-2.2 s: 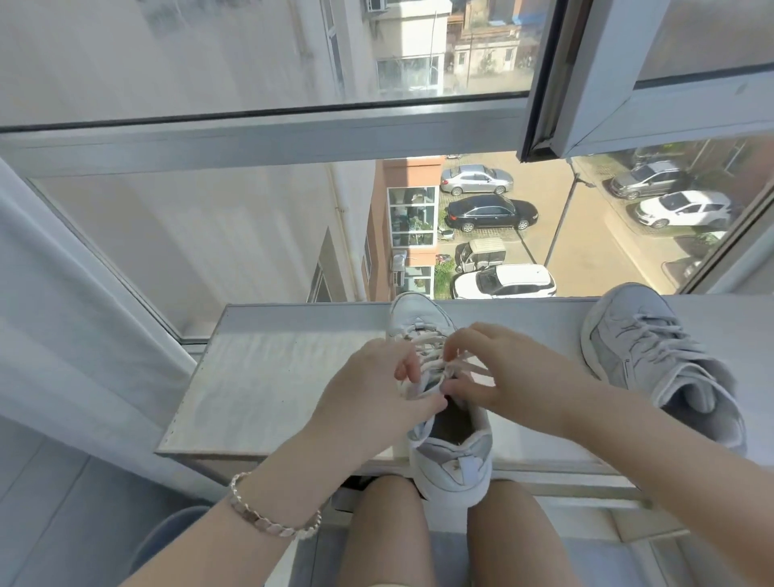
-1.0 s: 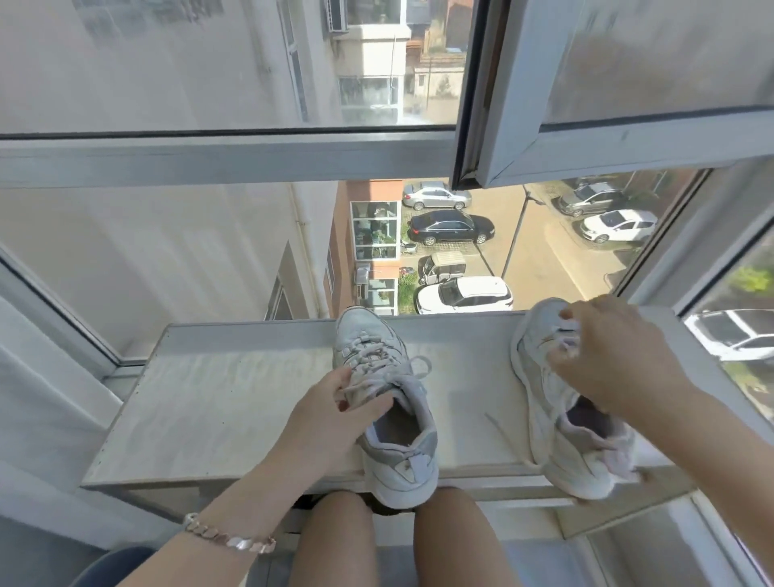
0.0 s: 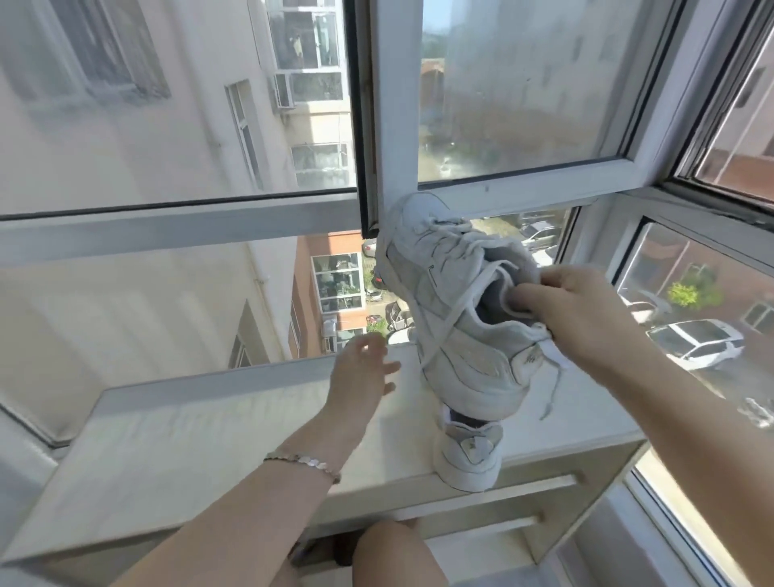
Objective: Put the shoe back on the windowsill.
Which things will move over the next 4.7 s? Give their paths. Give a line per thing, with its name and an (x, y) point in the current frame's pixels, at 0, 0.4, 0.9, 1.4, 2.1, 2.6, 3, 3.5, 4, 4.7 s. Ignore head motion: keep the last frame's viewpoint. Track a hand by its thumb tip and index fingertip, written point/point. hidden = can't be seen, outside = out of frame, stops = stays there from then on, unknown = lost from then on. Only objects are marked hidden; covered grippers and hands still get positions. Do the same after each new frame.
white sneaker: (462, 303) (292, 417) (309, 427) (319, 429) (320, 426) (317, 428) (319, 429) (320, 431) (312, 432) (306, 430)
left hand: (379, 337)/(388, 337) (301, 385)/(296, 357) (307, 385)/(307, 393) (320, 379)/(318, 386) (332, 369)/(331, 374) (327, 370)/(326, 381) (309, 370)/(319, 375) (315, 384)/(304, 374) (315, 387)/(307, 370) (321, 404)/(309, 372)
right hand: (505, 295)/(524, 318) (334, 392)/(344, 410) (334, 358)/(333, 358) (317, 368)/(316, 372) (326, 384)/(334, 385) (324, 387)/(332, 387) (324, 392)/(329, 388) (314, 385)/(327, 398) (322, 377)/(323, 381) (300, 389)/(314, 395)

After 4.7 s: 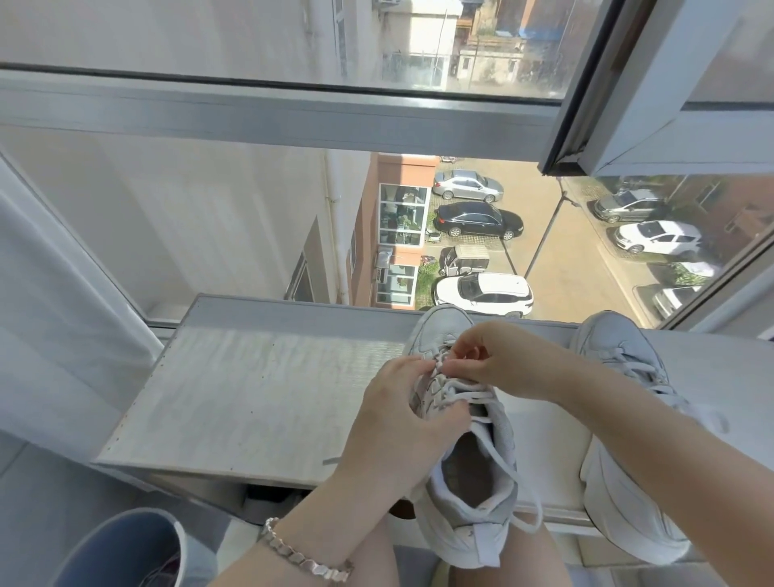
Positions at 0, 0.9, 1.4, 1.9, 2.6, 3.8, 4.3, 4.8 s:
left hand: (461, 391)/(446, 344) (462, 390)/(445, 347) (467, 376)/(470, 368) (472, 359)/(448, 386) (481, 377)/(482, 367) (443, 421)/(458, 388) (433, 428)/(449, 388) (435, 423)/(451, 389)
right hand: (429, 361)/(445, 372) (460, 341)/(464, 342) (477, 387)/(478, 387) (472, 391)/(476, 394) (473, 391)/(476, 398) (480, 439)/(459, 414) (445, 379)/(449, 387) (443, 374)/(439, 374)

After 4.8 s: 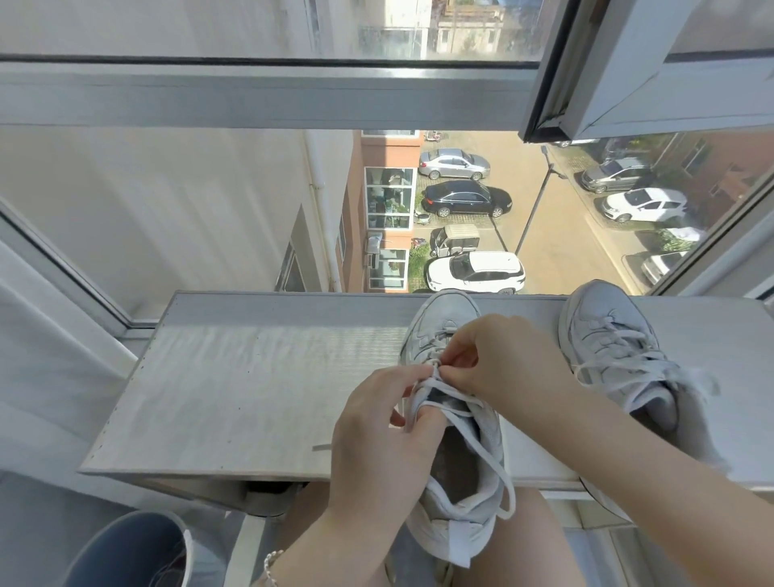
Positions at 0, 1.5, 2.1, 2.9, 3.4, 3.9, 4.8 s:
left hand: (427, 406)/(441, 370) (434, 404)/(440, 362) (439, 402)/(442, 360) (427, 404)/(435, 365) (437, 408)/(441, 363) (436, 403)/(437, 359) (480, 366)/(480, 363)
right hand: (433, 355)/(429, 356) (461, 366)/(477, 380) (461, 360)/(472, 370) (447, 341)/(442, 351) (436, 359)/(440, 361) (442, 349)/(446, 368) (471, 404)/(491, 394)

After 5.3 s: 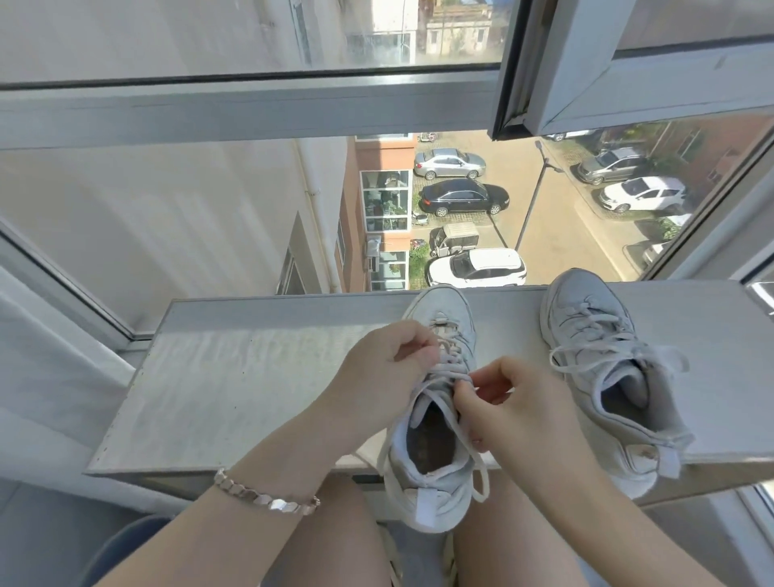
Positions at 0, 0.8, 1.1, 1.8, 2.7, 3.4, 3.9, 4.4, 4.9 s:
left hand: (437, 347)/(449, 357) (435, 374)/(433, 356) (433, 378)/(428, 363) (432, 389)/(428, 382) (432, 379)/(425, 355) (438, 375)/(452, 397) (467, 357)/(462, 376) (428, 357)/(421, 347) (422, 365)/(416, 336)
right hand: (457, 378)/(461, 392) (430, 367)/(440, 371) (439, 369)/(450, 375) (411, 366)/(429, 370) (455, 333)/(448, 358) (445, 390)/(453, 370) (452, 378)/(445, 377) (454, 356)/(465, 390) (465, 366)/(463, 387)

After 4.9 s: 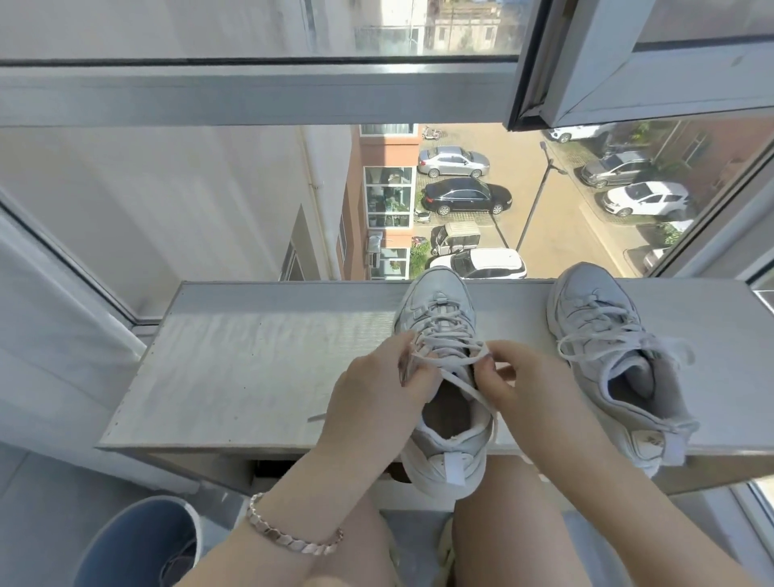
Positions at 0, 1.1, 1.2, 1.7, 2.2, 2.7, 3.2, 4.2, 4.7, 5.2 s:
left hand: (432, 350)/(426, 322) (429, 350)/(427, 338) (429, 349)/(426, 337) (449, 381)/(432, 370) (435, 358)/(452, 375) (398, 356)/(397, 365) (437, 318)/(441, 323) (432, 357)/(429, 341) (429, 357)/(423, 364) (474, 350)/(467, 380)
right hand: (474, 352)/(472, 372) (500, 370)/(499, 396) (503, 369)/(493, 399) (464, 366)/(483, 370) (454, 367)/(477, 363) (460, 367)/(476, 363) (457, 369)/(476, 366) (438, 380)/(451, 390) (470, 374)/(466, 414) (473, 329)/(478, 383)

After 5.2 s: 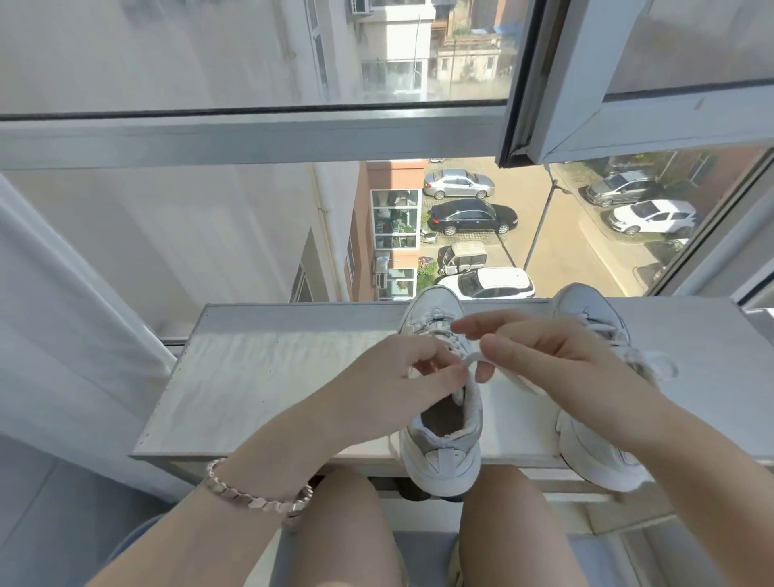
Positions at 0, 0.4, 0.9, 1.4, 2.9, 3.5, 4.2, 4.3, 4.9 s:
left hand: (469, 361)/(464, 388) (462, 362)/(469, 377) (342, 315)/(339, 325) (343, 315)/(358, 299) (426, 381)/(394, 406) (426, 343)/(407, 365) (399, 302)/(402, 345) (400, 284)/(397, 330) (412, 238)/(401, 273)
right hand: (465, 341)/(471, 387) (463, 336)/(436, 349) (564, 249)/(571, 286) (447, 346)/(451, 349) (465, 388)/(491, 397) (459, 377)/(476, 409) (489, 315)/(495, 368) (495, 264)/(482, 315) (441, 267)/(437, 309)

